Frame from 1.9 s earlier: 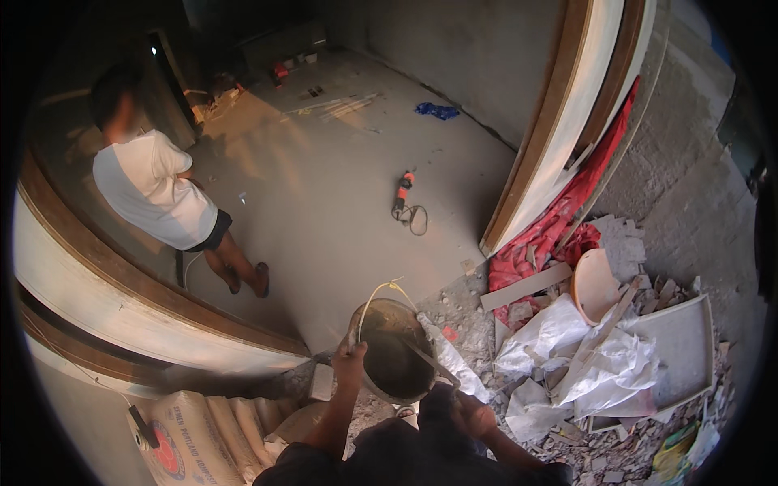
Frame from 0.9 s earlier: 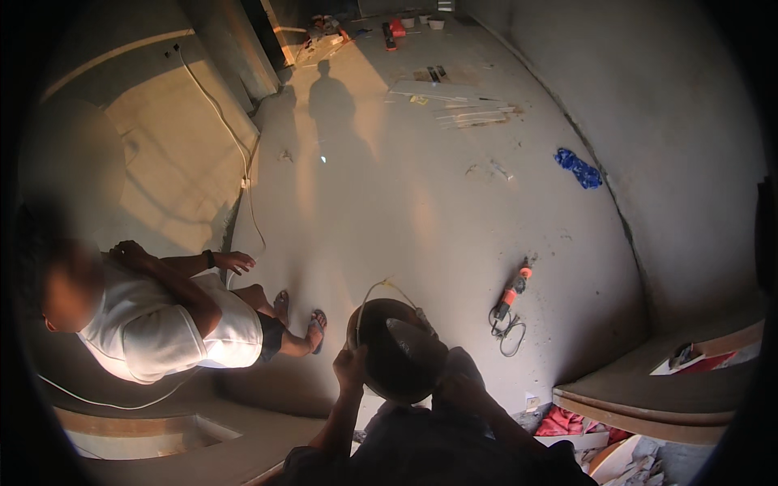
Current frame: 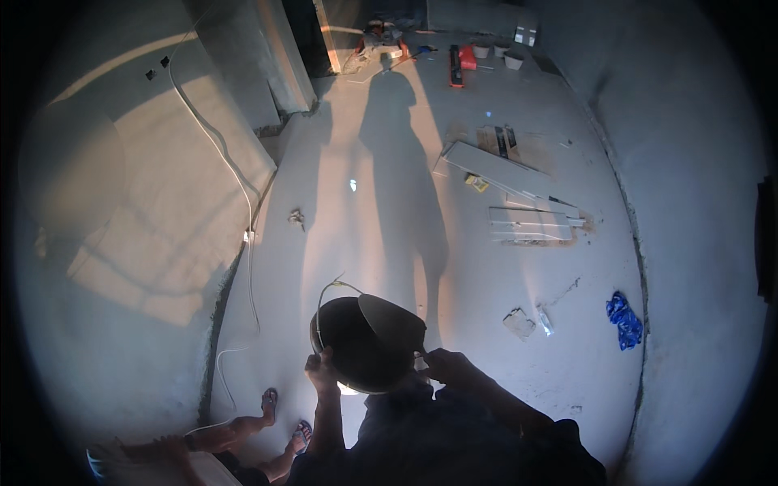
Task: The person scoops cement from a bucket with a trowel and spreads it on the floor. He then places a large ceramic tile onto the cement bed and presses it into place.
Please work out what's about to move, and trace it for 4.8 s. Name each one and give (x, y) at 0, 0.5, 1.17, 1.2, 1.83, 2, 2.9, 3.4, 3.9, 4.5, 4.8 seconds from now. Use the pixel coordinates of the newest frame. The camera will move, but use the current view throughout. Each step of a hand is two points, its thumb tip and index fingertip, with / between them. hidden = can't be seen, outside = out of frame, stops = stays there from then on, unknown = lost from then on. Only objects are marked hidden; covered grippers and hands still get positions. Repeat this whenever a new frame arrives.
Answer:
cement bucket with yellow handle: (362, 345) (357, 201) (363, 103) (364, 98) (395, 52) (404, 49) (470, 30) (494, 33) (509, 22) (510, 25) (516, 18)
pointed trowel with wooden handle: (395, 326) (371, 190) (384, 87) (386, 83) (409, 43) (420, 39) (505, 26) (558, 34) (569, 38) (563, 36) (562, 38)
left hand: (328, 349)/(326, 361) (321, 200)/(324, 208) (342, 97)/(340, 106) (344, 91)/(341, 99) (380, 46)/(379, 51) (393, 43)/(391, 47) (460, 23)/(459, 26) (485, 26)/(483, 28) (503, 15)/(501, 18) (504, 19)/(503, 21) (510, 13)/(509, 14)
right hand: (422, 372)/(421, 356) (409, 219)/(401, 211) (399, 100)/(399, 100) (398, 95)/(399, 96) (419, 49)/(419, 51) (429, 44)/(429, 47) (507, 28)/(507, 31) (554, 35)/(554, 37) (567, 39)/(567, 42) (561, 37)/(564, 39) (559, 38)/(562, 40)

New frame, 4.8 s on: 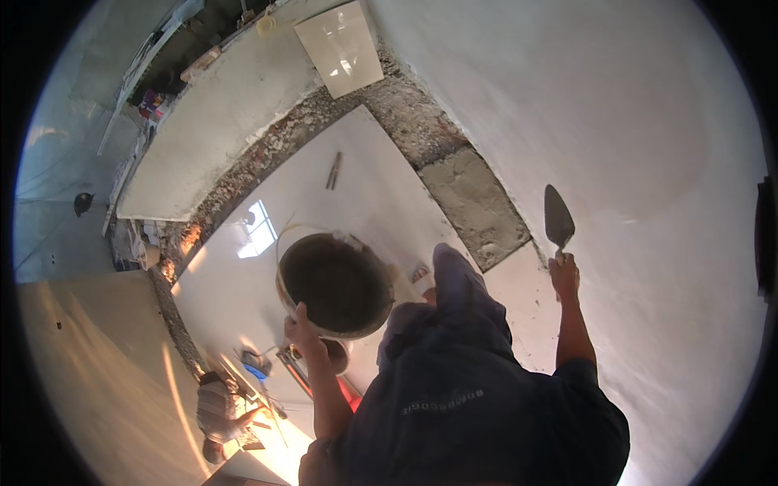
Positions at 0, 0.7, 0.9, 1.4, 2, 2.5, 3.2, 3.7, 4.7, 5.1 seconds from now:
cement bucket with yellow handle: (334, 286) (368, 112) (392, 102) (416, 129) (428, 143) (433, 145) (426, 134) (414, 125) (410, 120) (408, 117)
pointed trowel with wooden handle: (558, 220) (408, 114) (417, 106) (419, 149) (469, 189) (444, 152) (456, 167) (469, 182) (498, 211) (492, 241)
left hand: (300, 304)/(304, 313) (345, 94)/(336, 104) (383, 86)/(373, 91) (418, 116)/(407, 114) (428, 127)/(420, 127) (441, 134)/(434, 134) (428, 112)/(419, 111) (414, 98)/(407, 92) stops
right hand: (553, 261)/(563, 255) (434, 147)/(438, 138) (420, 132)/(425, 125) (418, 160)/(419, 164) (456, 205)/(464, 207) (445, 165)/(446, 167) (452, 187)/(454, 189) (457, 198)/(464, 197) (479, 223)/(486, 224) (474, 245)/(479, 252)

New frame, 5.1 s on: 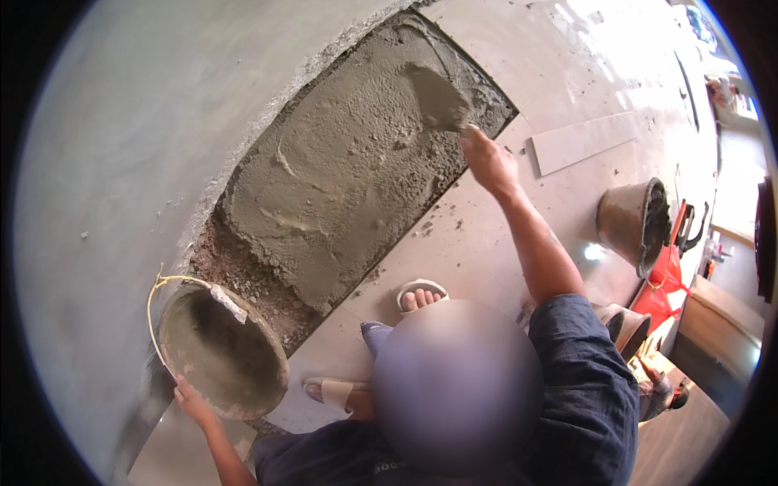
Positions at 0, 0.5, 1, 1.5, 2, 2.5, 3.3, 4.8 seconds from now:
cement bucket with yellow handle: (224, 351) (225, 348) (229, 348) (232, 347) (233, 344) (231, 346) (235, 347) (245, 339)
pointed trowel with wooden handle: (440, 100) (444, 115) (316, 178) (263, 201) (278, 177) (286, 198) (288, 235) (251, 292)
left hand: (178, 375)/(179, 380) (179, 376)/(182, 380) (184, 379)/(189, 381) (189, 382)/(194, 385) (191, 379)/(192, 386) (188, 379)/(193, 380) (189, 381)/(195, 385) (206, 348)/(214, 363)
right hand: (464, 143)/(469, 128) (473, 152)/(472, 150) (356, 218)/(365, 205) (299, 239)/(308, 222) (326, 197)/(325, 194) (337, 219)/(326, 208) (324, 218)/(323, 201) (294, 286)/(286, 270)

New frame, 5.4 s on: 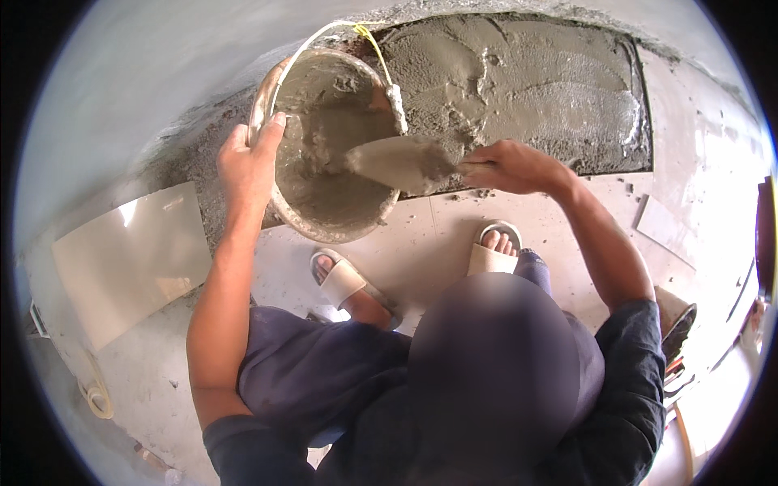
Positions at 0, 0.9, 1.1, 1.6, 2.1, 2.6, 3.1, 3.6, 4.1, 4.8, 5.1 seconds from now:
cement bucket with yellow handle: (331, 146) (293, 154) (274, 158) (254, 167) stops
pointed trowel with wooden handle: (406, 163) (475, 138) (530, 136) (562, 128) (611, 144) (603, 76) (574, 61) (531, 89) (531, 128) (457, 147) (446, 167)
left hand: (282, 116)/(270, 146) (215, 147)/(207, 161) (198, 169)/(200, 183) (187, 177)/(190, 181) (189, 177)/(187, 185) (188, 185)/(186, 188) (188, 187)/(186, 191) (188, 190)/(189, 193) (168, 193)/(148, 193) (170, 215)/(150, 214) (170, 240)/(151, 240)
right hand: (467, 178)/(466, 165) (529, 181)/(524, 159) (570, 189)/(571, 169) (576, 179)/(579, 169) (611, 185)/(599, 191) (599, 102)/(585, 110) (590, 100)/(584, 109) (552, 141)/(547, 151) (531, 186)/(540, 186) (494, 188)/(499, 180) (500, 194)/(506, 177)

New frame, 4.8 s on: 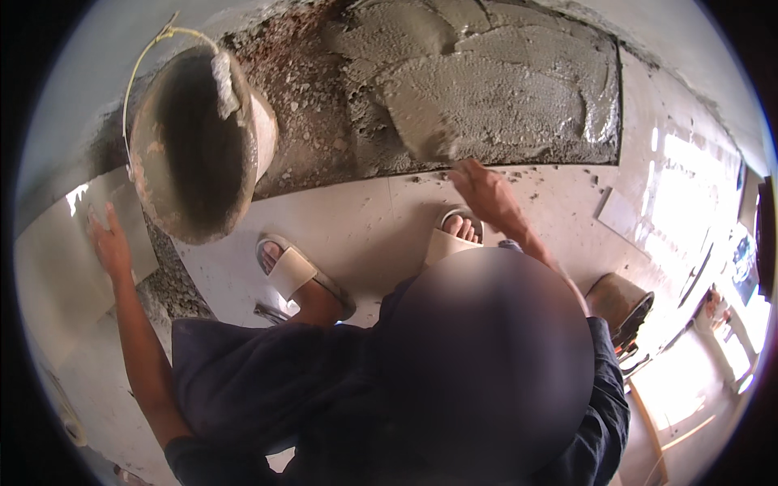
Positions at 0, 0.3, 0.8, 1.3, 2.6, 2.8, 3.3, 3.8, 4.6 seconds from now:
pointed trowel with wooden handle: (422, 126) (408, 146) (430, 135) (449, 54) (465, 35) (533, 53) (587, 114) (601, 116) (600, 138)
left hand: (108, 207)/(88, 207) (109, 235)/(90, 237) (107, 250)/(90, 253) (112, 251)/(93, 253) (112, 221)/(95, 223) (111, 209)/(93, 212) (113, 196)/(94, 203) (113, 210)/(94, 213) (114, 197)/(94, 199)
right hand: (459, 172)/(464, 163) (467, 178)/(473, 161) (487, 156)/(488, 145) (492, 99)/(499, 94) (495, 91)/(493, 83) (540, 103)/(537, 103) (579, 154)/(578, 151) (587, 121)/(574, 122) (585, 163)/(577, 161)

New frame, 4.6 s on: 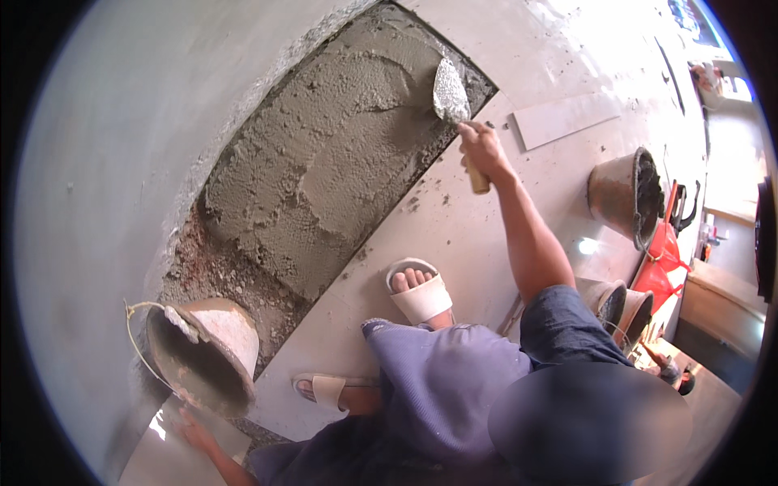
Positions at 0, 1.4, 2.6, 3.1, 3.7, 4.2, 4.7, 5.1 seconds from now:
pointed trowel with wooden handle: (451, 95) (373, 193) (349, 198) (372, 173) (410, 156) (390, 160) (427, 136) (467, 108)
left hand: (183, 412)/(170, 420) (186, 419)/(174, 426) (214, 454)/(201, 460) (210, 451)/(195, 456) (208, 449)/(193, 454) (199, 440)/(186, 446) (199, 439)/(185, 445) (194, 436)/(182, 441)
right hand: (458, 129)/(457, 131) (419, 219)/(420, 216) (368, 169)/(384, 149) (392, 146)/(416, 124) (435, 128)/(441, 111) (419, 124)/(435, 106) (455, 102)/(470, 88) (499, 80)/(514, 72)

